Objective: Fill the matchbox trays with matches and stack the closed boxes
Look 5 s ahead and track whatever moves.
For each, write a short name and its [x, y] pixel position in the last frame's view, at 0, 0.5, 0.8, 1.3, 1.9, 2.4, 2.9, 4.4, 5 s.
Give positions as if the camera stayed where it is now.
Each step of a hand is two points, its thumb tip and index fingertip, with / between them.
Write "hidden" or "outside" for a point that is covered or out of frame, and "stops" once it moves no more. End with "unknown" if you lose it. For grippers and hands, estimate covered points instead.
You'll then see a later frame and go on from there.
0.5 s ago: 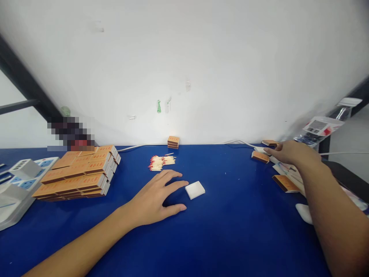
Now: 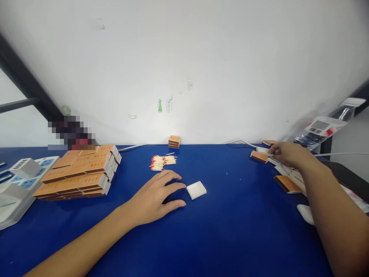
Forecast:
white matchbox tray: [196, 190] [196, 190] [196, 190] [176, 193] [165, 187] [166, 194] [165, 192] [164, 189] [163, 190]
white matchbox tray: [262, 150] [249, 139] [203, 161] stops
white matchbox tray: hidden [253, 146] [210, 170] [203, 169] stops
few red-tipped matches: hidden hidden hidden hidden [172, 170] [176, 183] [178, 184] [170, 180] [163, 193]
left hand: [184, 204]/[188, 189] [185, 201]/[190, 182] [194, 215]/[197, 199] [173, 202]/[178, 189] [162, 195]/[165, 180] [161, 201]/[169, 179] [160, 200]/[167, 178] [161, 195]/[166, 175] [162, 195]/[166, 174]
right hand: [274, 156]/[270, 156] [254, 144]/[256, 146] [212, 163]/[210, 166] [191, 167]/[191, 168] [176, 168]/[179, 172] [183, 179]/[186, 185] [183, 186]/[186, 188] [174, 179]/[176, 182] [171, 185]/[171, 189]

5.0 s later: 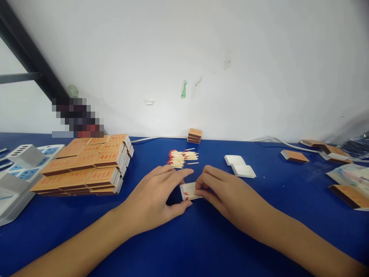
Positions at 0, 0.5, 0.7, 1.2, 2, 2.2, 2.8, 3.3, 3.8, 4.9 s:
white matchbox tray: [190, 192] [191, 191] [192, 192] [190, 189] [189, 186] [189, 185] [189, 188] [187, 188] [195, 208] [179, 185]
few red-tipped matches: [190, 196] [191, 195] [192, 196] [191, 193] [190, 190] [190, 188] hidden hidden hidden hidden
few red-tipped matches: hidden hidden hidden [192, 163] [202, 171] [202, 170] [190, 188] [189, 190] [196, 211] hidden
left hand: [189, 199]/[195, 173] [188, 200]/[193, 172] [188, 201]/[193, 173] [187, 199]/[192, 170] [186, 193]/[190, 167] [186, 193]/[189, 167] [187, 196]/[192, 169] [186, 196]/[190, 169] [194, 219]/[200, 191] [177, 194]/[173, 174]
right hand: [200, 187]/[201, 192] [195, 164]/[196, 166] [194, 163]/[193, 162] [195, 162]/[198, 165] [208, 171]/[210, 173] [209, 170]/[210, 174] [198, 184]/[197, 186] [196, 187]/[198, 194] [202, 169]/[205, 174] [192, 168]/[194, 171]

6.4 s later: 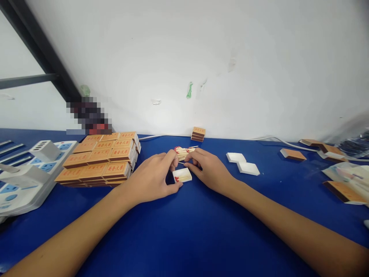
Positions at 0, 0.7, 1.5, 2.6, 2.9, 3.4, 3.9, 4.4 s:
right hand: [188, 164]/[187, 164] [188, 164]/[190, 165] [189, 165]/[189, 166] [186, 171]/[188, 174] [189, 164]/[188, 165] [192, 160]/[192, 162] [192, 164]/[194, 167] [189, 173]/[190, 175]

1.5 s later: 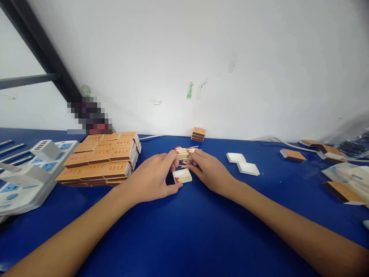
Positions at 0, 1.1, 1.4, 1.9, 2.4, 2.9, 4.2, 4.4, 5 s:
right hand: [189, 165]/[189, 166] [186, 171]/[188, 174] [189, 165]/[188, 165] [192, 160]/[192, 162] [192, 164]/[194, 167] [189, 173]/[190, 175] [193, 161]/[196, 164] [194, 161]/[196, 164] [191, 162]/[190, 161]

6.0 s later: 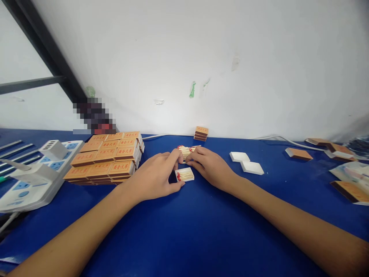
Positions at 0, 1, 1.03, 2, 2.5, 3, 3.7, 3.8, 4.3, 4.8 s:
left hand: [182, 182]/[181, 167] [182, 180]/[182, 161] [182, 181]/[182, 161] [181, 182]/[184, 160] [181, 183]/[184, 161] [181, 182]/[184, 159] [181, 182]/[183, 158] [182, 182]/[184, 159] [181, 181]/[183, 157] [181, 180]/[185, 155]
right hand: [190, 161]/[188, 163] [192, 162]/[185, 160] [192, 162]/[185, 161] [193, 164]/[192, 166] [193, 163]/[195, 167] [191, 161]/[184, 159] [190, 162]/[186, 161] [189, 162]/[185, 160] [194, 157]/[196, 161] [190, 160]/[186, 161]

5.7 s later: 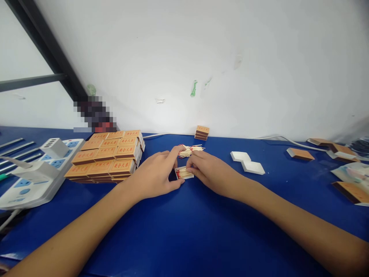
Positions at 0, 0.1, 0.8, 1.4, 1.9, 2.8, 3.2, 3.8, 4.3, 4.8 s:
right hand: [191, 166]/[192, 172] [191, 162]/[191, 166] [191, 158]/[189, 159] [191, 165]/[192, 167] [201, 153]/[199, 153] [200, 157]/[204, 160] [201, 158]/[204, 162] [191, 168]/[192, 172] [202, 157]/[203, 160] [200, 158]/[203, 161]

